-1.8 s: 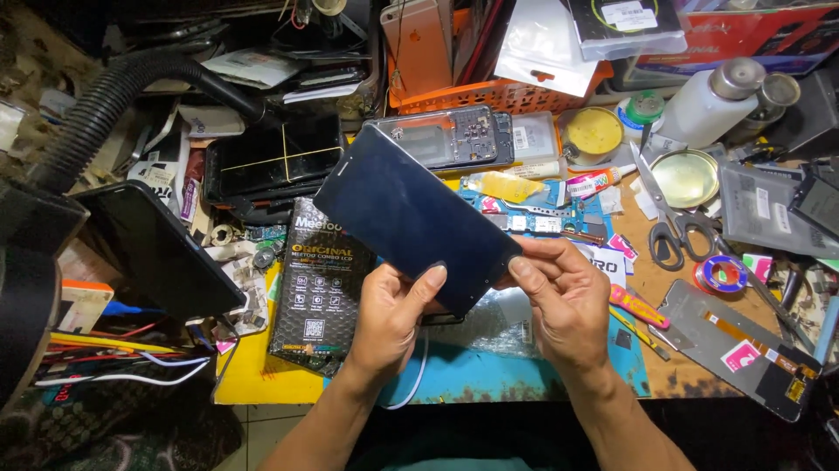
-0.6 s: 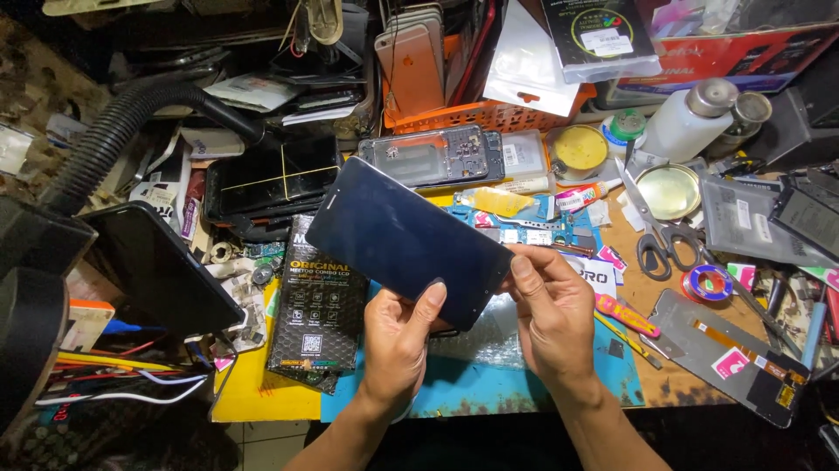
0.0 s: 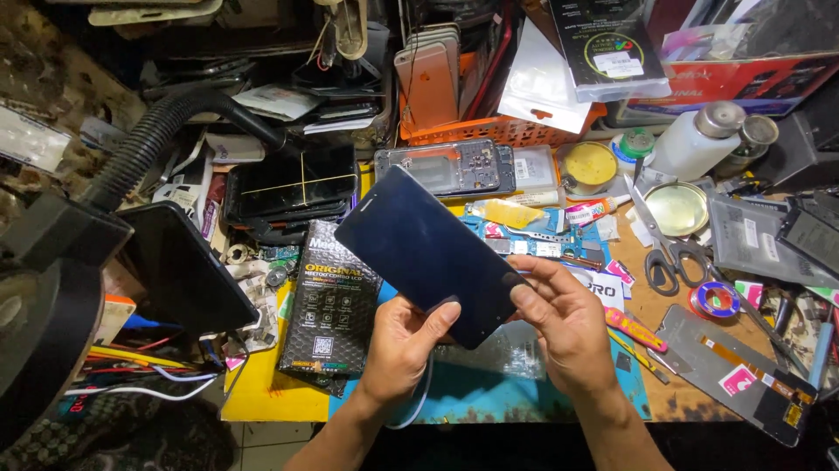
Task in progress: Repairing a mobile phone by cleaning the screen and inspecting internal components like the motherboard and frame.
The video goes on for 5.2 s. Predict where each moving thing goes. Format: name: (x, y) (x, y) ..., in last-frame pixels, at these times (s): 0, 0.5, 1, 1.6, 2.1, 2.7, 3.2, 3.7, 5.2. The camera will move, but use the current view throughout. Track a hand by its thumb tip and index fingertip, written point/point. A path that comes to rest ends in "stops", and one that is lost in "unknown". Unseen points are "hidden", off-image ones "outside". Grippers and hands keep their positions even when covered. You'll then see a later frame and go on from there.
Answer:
black-screen phone with exposed motherboard: (430, 255) (442, 263) (455, 280) (454, 271) (423, 267) (435, 285) (435, 287) (422, 270) (452, 237)
left hand: (457, 306)/(462, 310) (454, 308)/(460, 298) (455, 324)/(458, 328) (455, 303)/(441, 286) (430, 288)/(411, 216) (421, 289)/(414, 214) (422, 277)/(417, 221) (423, 285)/(400, 215) (451, 249)/(428, 178)
right hand: (517, 291)/(510, 262) (503, 301)/(506, 264) (512, 267)/(511, 277) (489, 299)/(496, 284) (460, 313)/(461, 292) (493, 292)/(488, 309) (454, 306)/(472, 292) (459, 295)/(481, 299) (491, 269)/(522, 285)

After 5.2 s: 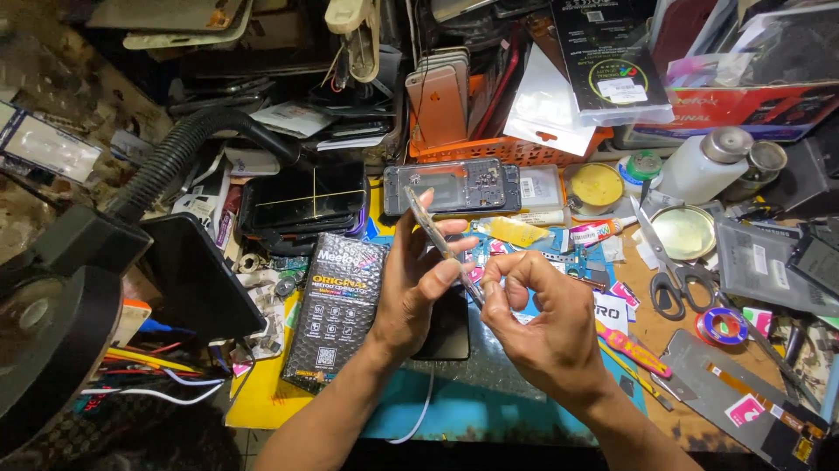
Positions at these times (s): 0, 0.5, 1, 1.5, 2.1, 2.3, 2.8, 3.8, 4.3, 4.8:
black-screen phone with exposed motherboard: (452, 256) (458, 245) (469, 259) (500, 226) (509, 230) (508, 226) (469, 239) (427, 264) (451, 295) (458, 310)
small white cleaning wipe: hidden hidden hidden hidden hidden hidden hidden hidden (535, 279) (445, 251)
left hand: (449, 268)/(431, 197) (430, 252)/(434, 222) (441, 285)/(447, 259) (436, 467)/outside outside outside/(510, 457) (448, 253)/(456, 251) (389, 223)/(453, 217) (403, 236)/(477, 235) (432, 249)/(494, 246)
right hand: (490, 289)/(518, 307) (515, 272)/(512, 247) (491, 322)/(501, 236) (507, 287)/(523, 210) (516, 298)/(530, 220) (513, 293)/(533, 225) (466, 310)/(505, 236) (543, 314)/(539, 297) (539, 285)/(538, 269) (435, 239)/(460, 211)

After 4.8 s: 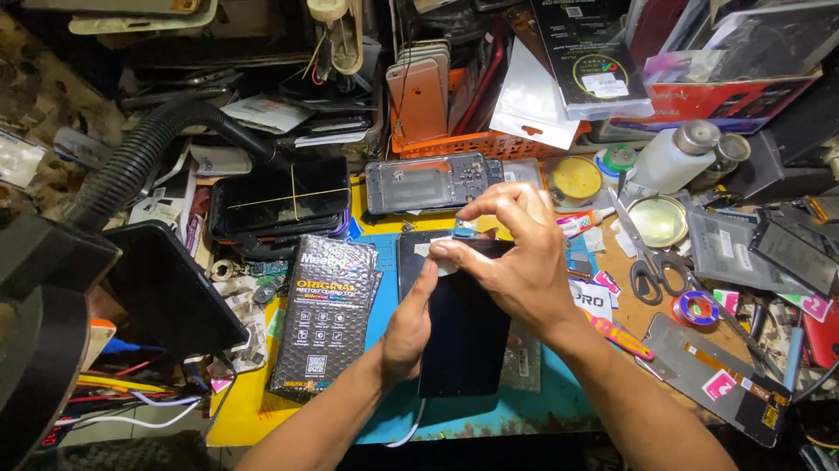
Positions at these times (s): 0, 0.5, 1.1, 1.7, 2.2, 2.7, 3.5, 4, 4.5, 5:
black-screen phone with exposed motherboard: (465, 318) (467, 319) (466, 324) (459, 311) (425, 293) (371, 289) (358, 288) (384, 278) (406, 281) (412, 277)
small white cleaning wipe: (444, 256) (456, 258) (463, 254) (497, 268) (539, 262) (537, 275) stops
left hand: (436, 257)/(498, 251) (433, 262)/(497, 263) (419, 259)/(480, 255) (431, 255)/(466, 221) (398, 238)/(420, 232) (336, 245)/(423, 221) (294, 241)/(369, 238) (318, 229)/(395, 243) (336, 226)/(400, 248) (359, 234)/(411, 218)
right hand: (436, 245)/(461, 216) (447, 251)/(473, 207) (451, 251)/(496, 161) (495, 257)/(492, 253) (541, 243)/(531, 229) (475, 321)/(481, 291) (396, 387)/(409, 336) (432, 343)/(433, 323) (451, 332)/(455, 313) (503, 320)/(490, 285)

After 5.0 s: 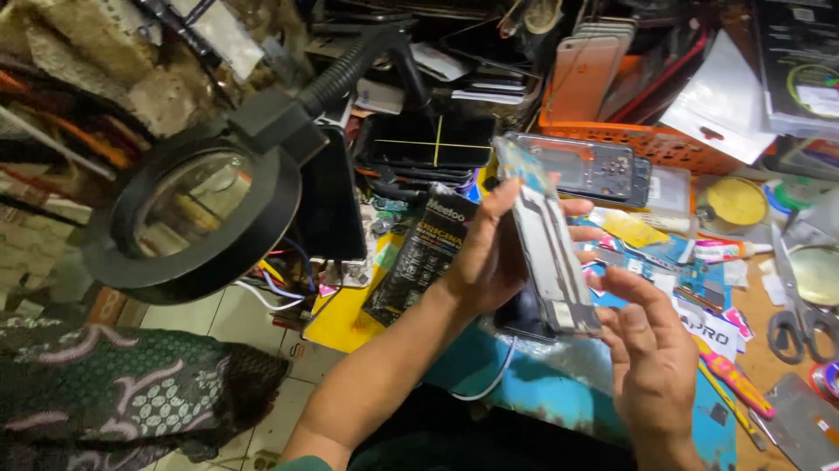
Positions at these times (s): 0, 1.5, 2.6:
black-screen phone with exposed motherboard: (547, 238) (607, 274) (604, 279)
left hand: (513, 181)/(560, 182) (345, 335)/(347, 324) (338, 346)/(348, 353)
right hand: (626, 309)/(612, 274) (634, 334)/(644, 325) (634, 336)/(644, 328)

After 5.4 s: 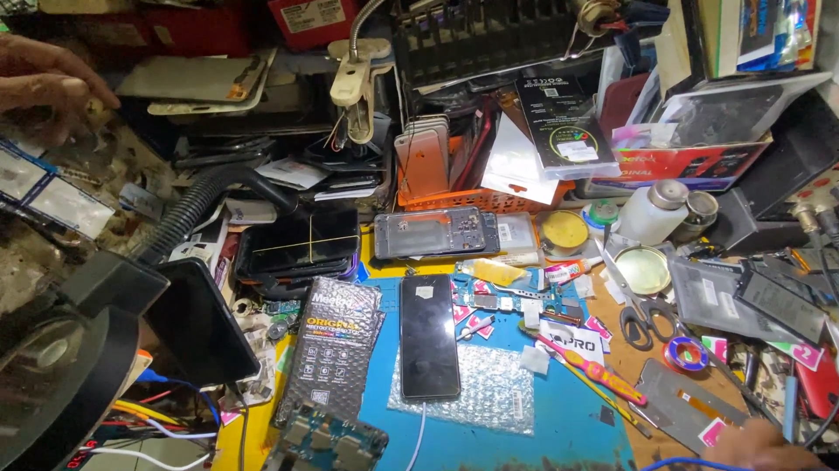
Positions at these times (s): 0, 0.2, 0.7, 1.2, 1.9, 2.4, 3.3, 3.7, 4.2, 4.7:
black-screen phone with exposed motherboard: hidden (315, 420) (400, 284) (394, 280) (383, 284) (414, 313) (448, 318) (445, 330) (445, 331) (438, 325)
blue charging cable: (688, 462) (665, 398) (469, 370) (456, 344) (457, 355) (480, 405) (496, 414) (496, 416) (496, 417) (487, 414)
right hand: (780, 469)/(748, 459) (660, 402)/(647, 389) (468, 387)/(469, 369) (455, 358)/(455, 346) (456, 365)/(458, 357) (490, 365)/(484, 341) (494, 389)/(492, 356) (493, 388)/(493, 351) (494, 388)/(496, 348) (486, 386)/(489, 344)

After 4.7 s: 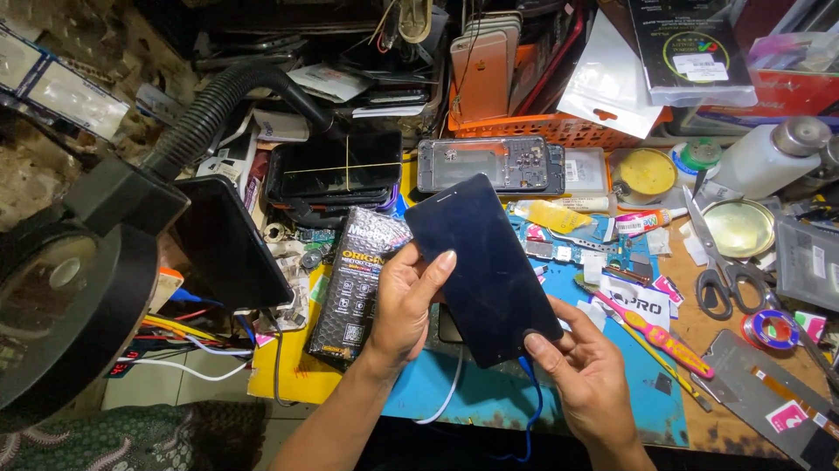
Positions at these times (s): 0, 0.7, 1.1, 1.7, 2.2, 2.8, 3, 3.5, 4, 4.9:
black-screen phone with exposed motherboard: (484, 271) (477, 263) (480, 259) (457, 299) (478, 303) (485, 294) (487, 284) (520, 287) (521, 276) (423, 266)
blue charging cable: (528, 368) (535, 398) (536, 402) (520, 391) (526, 417) (523, 446) (533, 420) (540, 396) (534, 387) (476, 354)
left hand: (451, 257)/(454, 221) (444, 257)/(446, 224) (445, 258)/(449, 227) (411, 299)/(459, 208) (447, 315)/(492, 240) (452, 312)/(495, 232) (477, 298)/(488, 229) (462, 240)/(465, 233) (477, 250)/(477, 226) (371, 247)/(441, 195)
right hand: (532, 340)/(537, 294) (518, 349)/(533, 298) (524, 354)/(549, 304) (483, 433)/(508, 341) (469, 326)/(486, 259) (456, 339)/(470, 290) (478, 324)/(484, 277) (561, 285)/(547, 243) (557, 271)/(544, 234) (469, 368)/(476, 348)

